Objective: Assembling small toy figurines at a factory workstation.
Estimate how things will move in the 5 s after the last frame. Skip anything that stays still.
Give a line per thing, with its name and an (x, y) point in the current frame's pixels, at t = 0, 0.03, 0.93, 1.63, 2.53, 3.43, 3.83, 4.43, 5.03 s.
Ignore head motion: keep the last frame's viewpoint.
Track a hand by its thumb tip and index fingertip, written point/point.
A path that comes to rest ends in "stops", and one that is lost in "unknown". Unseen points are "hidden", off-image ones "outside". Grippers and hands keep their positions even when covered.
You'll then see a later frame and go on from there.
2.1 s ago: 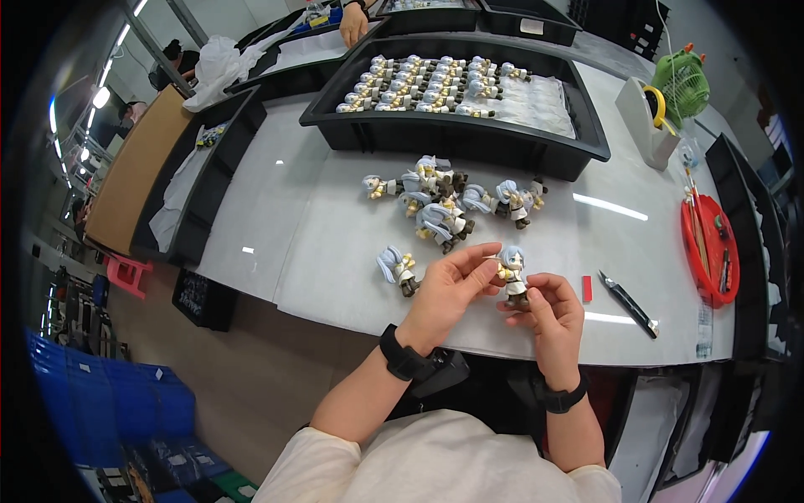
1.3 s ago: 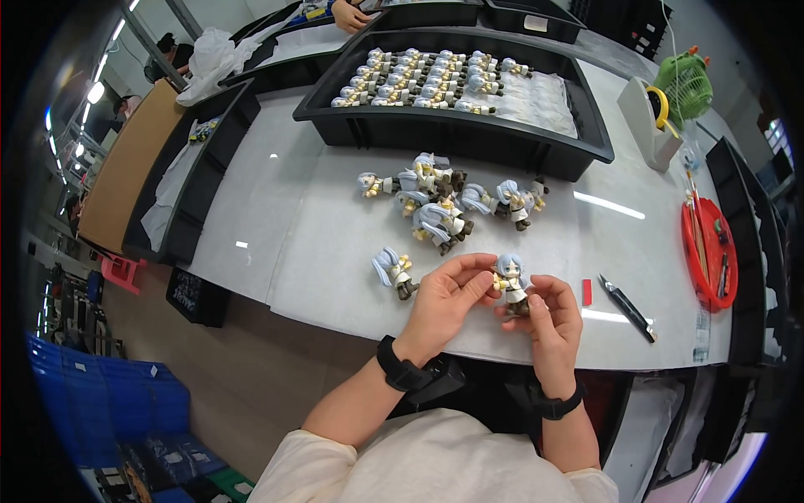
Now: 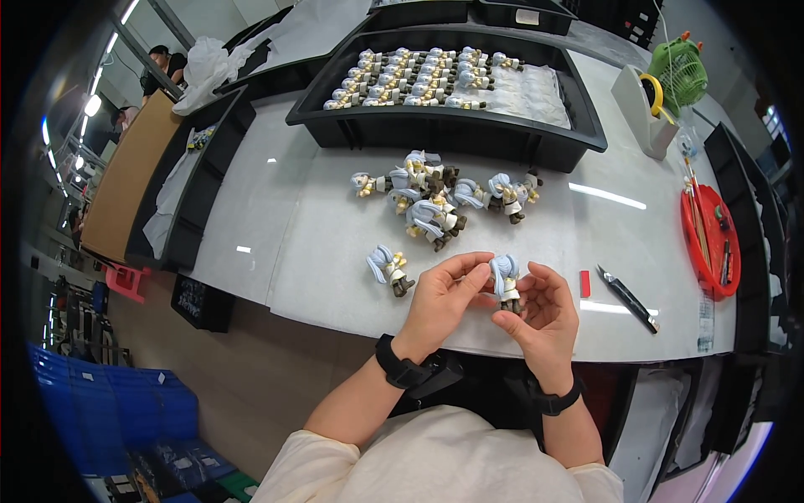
blue-haired toy figurine: (506, 282) (506, 282) (506, 282) (503, 279) (498, 291) (628, 385) hidden hidden hidden
blue-haired toy figurine: (391, 269) (391, 269) (391, 269) (391, 269) (391, 269) (391, 269) (391, 269) (458, 284) (503, 276)
left hand: (484, 268)/(495, 256) (484, 268)/(495, 256) (487, 273)/(493, 255) (490, 268)/(488, 258) (478, 281)/(490, 262) (472, 269)/(477, 256) (471, 316)/(485, 295) (445, 300)/(448, 264) (482, 260)/(497, 247)
right hand: (494, 320)/(529, 266) (494, 320)/(529, 266) (495, 318)/(524, 271) (502, 312)/(527, 272) (513, 309)/(516, 276) (630, 386)/(637, 383) (667, 383)/(670, 379) (509, 320)/(517, 287) (506, 314)/(521, 291)

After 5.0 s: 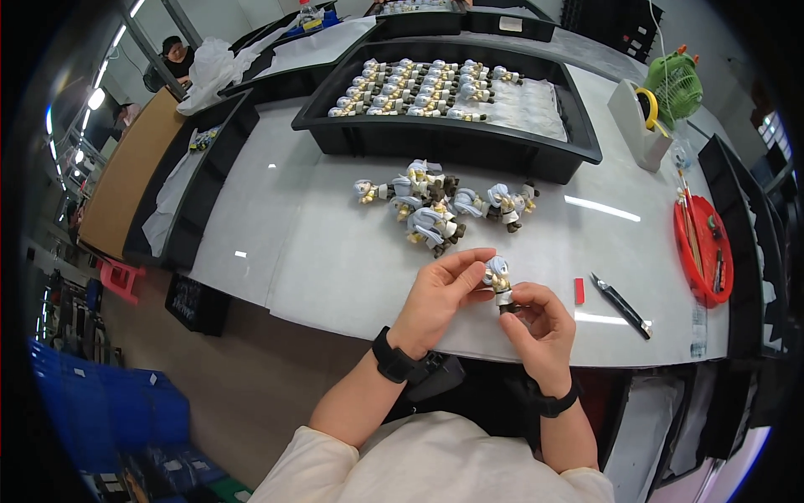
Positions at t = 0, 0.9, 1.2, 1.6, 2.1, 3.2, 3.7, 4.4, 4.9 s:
blue-haired toy figurine: (500, 283) (501, 287) (501, 284) (501, 285) (497, 287) (493, 287) (489, 289) (693, 372) (628, 385)
left hand: (480, 267)/(494, 254) (480, 270)/(489, 258) (479, 270)/(490, 257) (478, 272)/(489, 256) (482, 273)/(489, 259) (465, 265)/(484, 257) (477, 286)/(486, 258) (455, 278)/(466, 261) (456, 272)/(464, 256)
right hand: (502, 319)/(517, 297) (517, 309)/(524, 291) (512, 312)/(524, 290) (504, 316)/(523, 288) (507, 321)/(524, 293) (496, 323)/(518, 291) (499, 316)/(515, 289) (684, 378)/(699, 374) (626, 390)/(635, 388)

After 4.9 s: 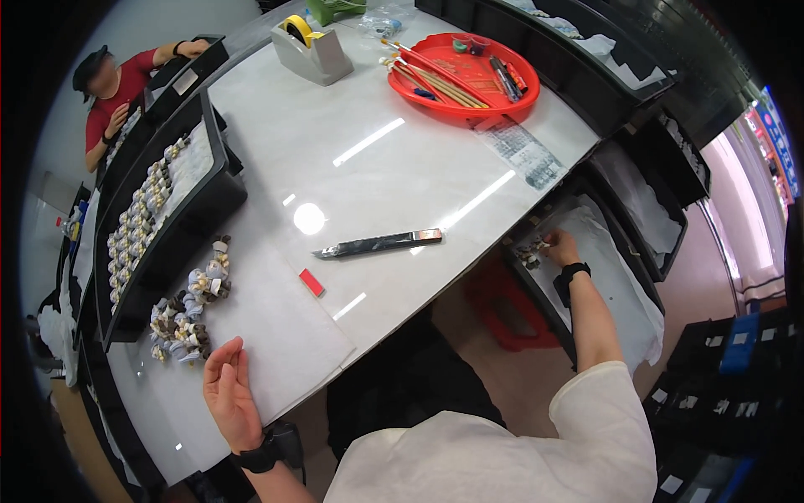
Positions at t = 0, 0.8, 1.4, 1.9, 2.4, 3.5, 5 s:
blue-haired toy figurine: (188, 348) (187, 343) (234, 360) (250, 357) (252, 353) (250, 357) (255, 353)
left hand: (225, 366)/(223, 347) (190, 342)/(177, 338) (225, 377)/(213, 352) (231, 360)/(228, 333) (233, 360)/(232, 336) (229, 362)/(233, 342) (239, 360)/(232, 337)
right hand: (540, 251)/(547, 241) (470, 285)/(467, 273) (260, 366)/(248, 346) (275, 372)/(265, 356) (267, 355)/(263, 346) (271, 375)/(259, 341) (276, 379)/(258, 337)

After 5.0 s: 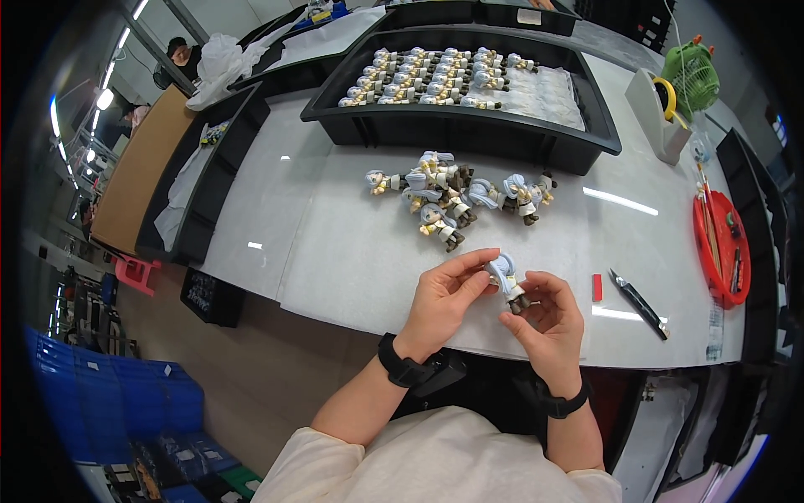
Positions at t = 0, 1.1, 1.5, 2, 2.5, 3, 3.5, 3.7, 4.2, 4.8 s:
blue-haired toy figurine: (509, 283) (505, 283) (499, 286) (618, 328) (665, 397) hidden hidden hidden hidden hidden
blue-haired toy figurine: (427, 180) (427, 180) (427, 180) hidden hidden hidden hidden (427, 174) (516, 295) (518, 285)
left hand: (487, 273)/(497, 251) (500, 299)/(499, 250) (498, 305)/(499, 253) (477, 304)/(480, 253) (470, 295)/(474, 262) (485, 301)/(496, 275) (448, 194)/(453, 155) (426, 194)/(429, 169) (506, 301)/(525, 255) (495, 274)/(510, 257)
right hand: (504, 318)/(527, 276) (505, 320)/(525, 275) (522, 313)/(529, 285) (614, 352)/(646, 325) (660, 400)/(672, 395) (653, 390)/(661, 388) (702, 382)/(710, 372) (665, 366)/(675, 355) (540, 319)/(541, 282) (528, 317)/(538, 282)

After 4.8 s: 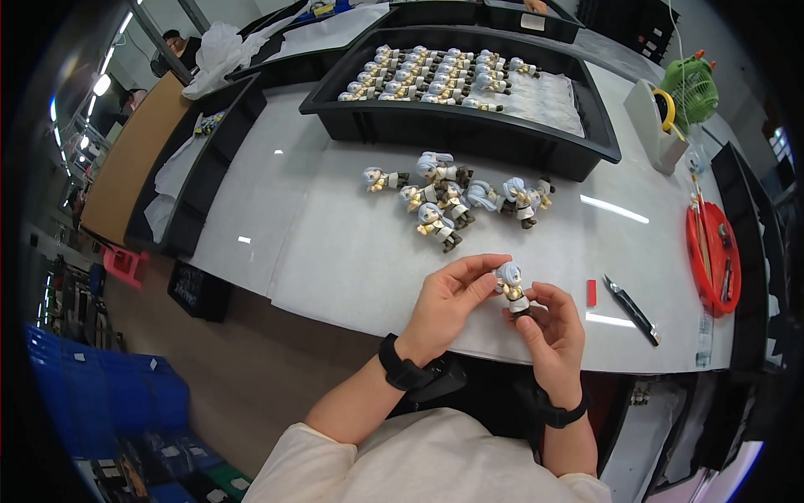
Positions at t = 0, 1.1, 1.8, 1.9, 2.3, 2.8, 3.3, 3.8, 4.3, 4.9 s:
right hand: (522, 320)/(533, 286) (523, 323)/(534, 288) (513, 328)/(534, 289) (512, 328)/(534, 289) (518, 325)/(537, 288) (514, 327)/(538, 289) stops

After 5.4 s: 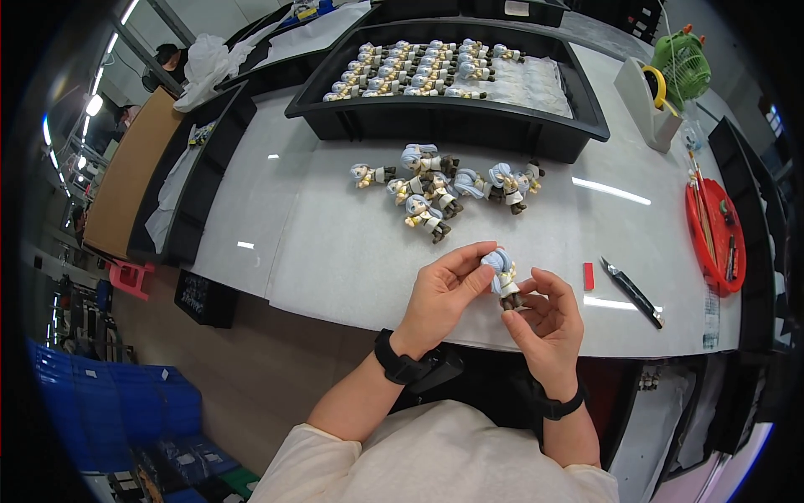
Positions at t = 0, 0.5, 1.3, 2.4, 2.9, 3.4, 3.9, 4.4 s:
blue-haired toy figurine: (504, 278) (504, 280) (502, 280) (500, 281) (599, 316) (663, 390) hidden hidden
left hand: (488, 267)/(497, 245) (489, 266)/(497, 246) (486, 273)/(497, 246) (484, 278)/(496, 246) (470, 285)/(480, 252) (474, 287)/(480, 258) (502, 290)/(518, 267) (496, 187)/(506, 168)
right hand: (506, 317)/(532, 271) (506, 316)/(533, 272) (506, 317)/(532, 272) (521, 309)/(536, 270) (602, 333)/(626, 303) (661, 392)/(670, 388) (668, 389)/(674, 385) (688, 350)/(693, 342)

